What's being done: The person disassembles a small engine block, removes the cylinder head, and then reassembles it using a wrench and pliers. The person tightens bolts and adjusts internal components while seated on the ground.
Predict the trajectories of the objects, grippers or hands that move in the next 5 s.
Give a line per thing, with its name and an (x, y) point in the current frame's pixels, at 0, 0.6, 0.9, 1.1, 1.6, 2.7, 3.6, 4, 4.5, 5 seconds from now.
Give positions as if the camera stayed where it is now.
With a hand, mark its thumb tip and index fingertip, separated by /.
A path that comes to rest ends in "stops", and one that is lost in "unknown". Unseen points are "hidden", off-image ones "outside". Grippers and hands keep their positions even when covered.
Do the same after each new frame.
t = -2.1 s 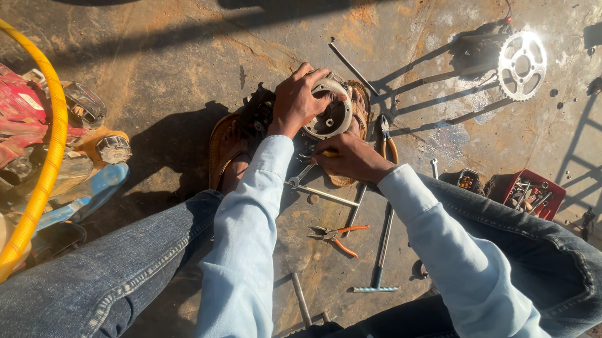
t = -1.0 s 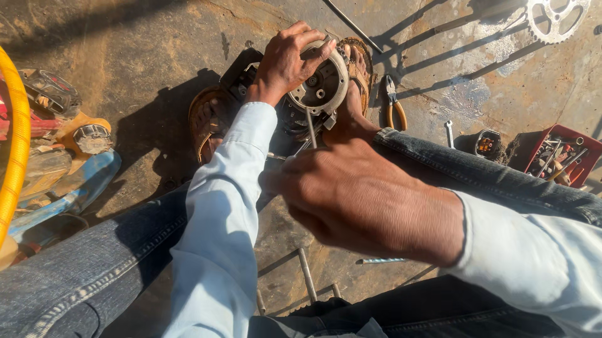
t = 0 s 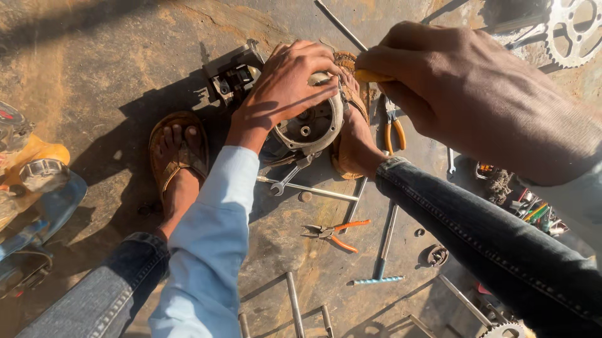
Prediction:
yellow-handled screwdriver: (365, 76) (379, 106) (375, 105) (371, 113) (363, 111) (369, 105) (357, 125) (362, 115) (360, 117) hidden
left hand: (339, 87)/(336, 77) (357, 116)/(354, 95) (358, 116)/(356, 100) (361, 114)/(358, 100) (367, 120)/(360, 108) (359, 118)/(358, 106) (357, 124)/(363, 115) (355, 126)/(360, 113) (347, 129)/(357, 119) (347, 127)/(345, 116)
right hand: (381, 103)/(363, 80) (395, 121)/(379, 93) (396, 115)/(371, 92) (391, 139)/(362, 117) (380, 142)/(358, 113) (371, 113)/(364, 81) (363, 116)/(363, 100) (370, 156)/(370, 124) (392, 145)/(347, 116) (363, 138)/(335, 96)

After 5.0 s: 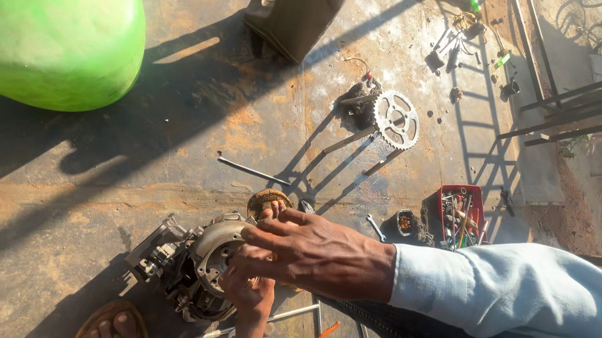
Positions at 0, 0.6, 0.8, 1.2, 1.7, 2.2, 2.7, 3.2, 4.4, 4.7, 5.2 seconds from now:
yellow-handled screwdriver: hidden hidden hidden (275, 245) (278, 246) (270, 237) (270, 255) hidden (276, 229) (271, 252) (275, 235)
left hand: (272, 255)/(266, 248) (272, 244)/(267, 239) (274, 244)/(271, 238) (273, 242)/(274, 230) (274, 240)/(271, 238) (279, 248)/(278, 234) (275, 241)/(270, 237) (274, 238)/(272, 232) stops
right hand: (279, 277)/(245, 254) (279, 262)/(253, 218) (279, 256)/(246, 231) (277, 253)/(254, 231) (283, 251)/(266, 227) (289, 263)/(265, 254) (284, 260)/(249, 239) (287, 253)/(261, 216) (295, 247)/(300, 235) (291, 250)/(262, 237) (299, 253)/(297, 243)

